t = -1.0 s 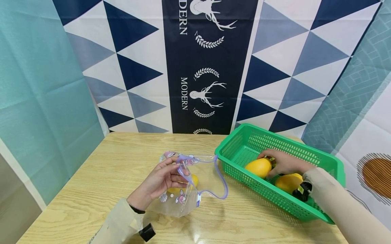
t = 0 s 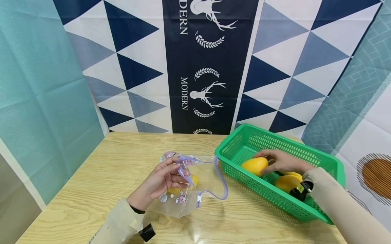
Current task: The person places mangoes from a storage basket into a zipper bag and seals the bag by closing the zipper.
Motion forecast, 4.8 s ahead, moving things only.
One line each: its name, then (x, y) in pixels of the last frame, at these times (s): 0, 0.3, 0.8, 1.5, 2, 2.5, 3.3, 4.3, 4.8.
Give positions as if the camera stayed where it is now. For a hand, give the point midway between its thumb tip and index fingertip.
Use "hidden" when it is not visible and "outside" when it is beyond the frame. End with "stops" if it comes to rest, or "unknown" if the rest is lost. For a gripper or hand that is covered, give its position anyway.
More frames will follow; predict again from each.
orange-yellow mango: (255, 166) (255, 166) (255, 165) (256, 162) (257, 158) (258, 153) (259, 151) (255, 153) (249, 156)
right hand: (263, 165) (263, 165) (263, 164) (266, 161) (268, 155) (271, 151) (273, 149) (271, 152) (266, 154)

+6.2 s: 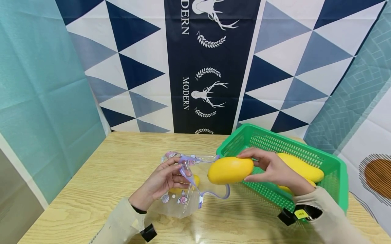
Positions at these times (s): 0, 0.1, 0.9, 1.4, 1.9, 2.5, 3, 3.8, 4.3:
orange-yellow mango: (231, 170) (228, 171) (217, 180) (216, 181) (211, 183) (202, 186) (199, 185) (203, 186) (205, 189)
right hand: (247, 168) (246, 170) (231, 179) (228, 181) (221, 183) (212, 188) (215, 185) (222, 181) (230, 175)

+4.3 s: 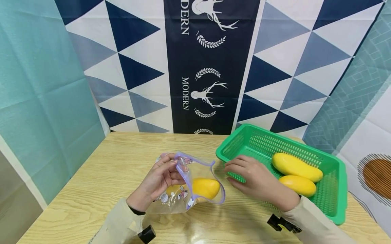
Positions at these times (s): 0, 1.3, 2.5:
right hand: (230, 175) (258, 158) (284, 151)

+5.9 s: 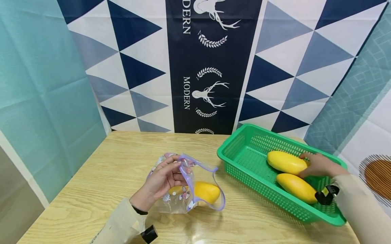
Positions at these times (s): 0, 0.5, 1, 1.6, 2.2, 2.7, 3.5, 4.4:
long yellow mango: (287, 163) (287, 160) (285, 158) (285, 157) (284, 155) (283, 153) (277, 153) (265, 158)
right hand: (306, 167) (303, 162) (301, 159) (300, 158) (300, 156) (301, 156) (297, 156) (287, 164)

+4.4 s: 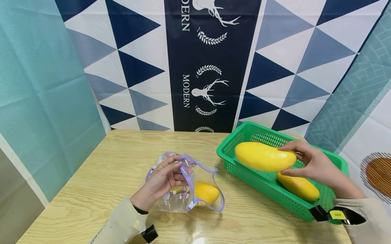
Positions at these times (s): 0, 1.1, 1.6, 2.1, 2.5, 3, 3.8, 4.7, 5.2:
long yellow mango: (265, 157) (251, 173) (250, 177) (240, 186) (232, 188) (227, 187) (217, 183) (204, 182) (199, 181)
right hand: (287, 162) (277, 177) (278, 180) (268, 186) (258, 189) (249, 192) (234, 187) (221, 180) (214, 182)

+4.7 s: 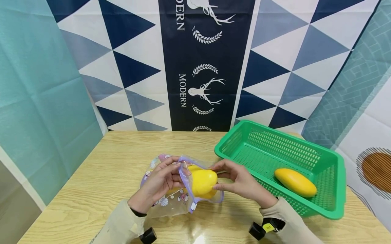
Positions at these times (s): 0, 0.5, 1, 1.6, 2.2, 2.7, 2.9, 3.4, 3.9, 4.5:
left hand: (188, 164) (184, 160) (179, 157) (178, 156) (180, 158) (181, 158) (181, 159) stops
right hand: (219, 179) (212, 181) (228, 170) (247, 163) (261, 163) (278, 163) (281, 163) (293, 165) (294, 169) (289, 176)

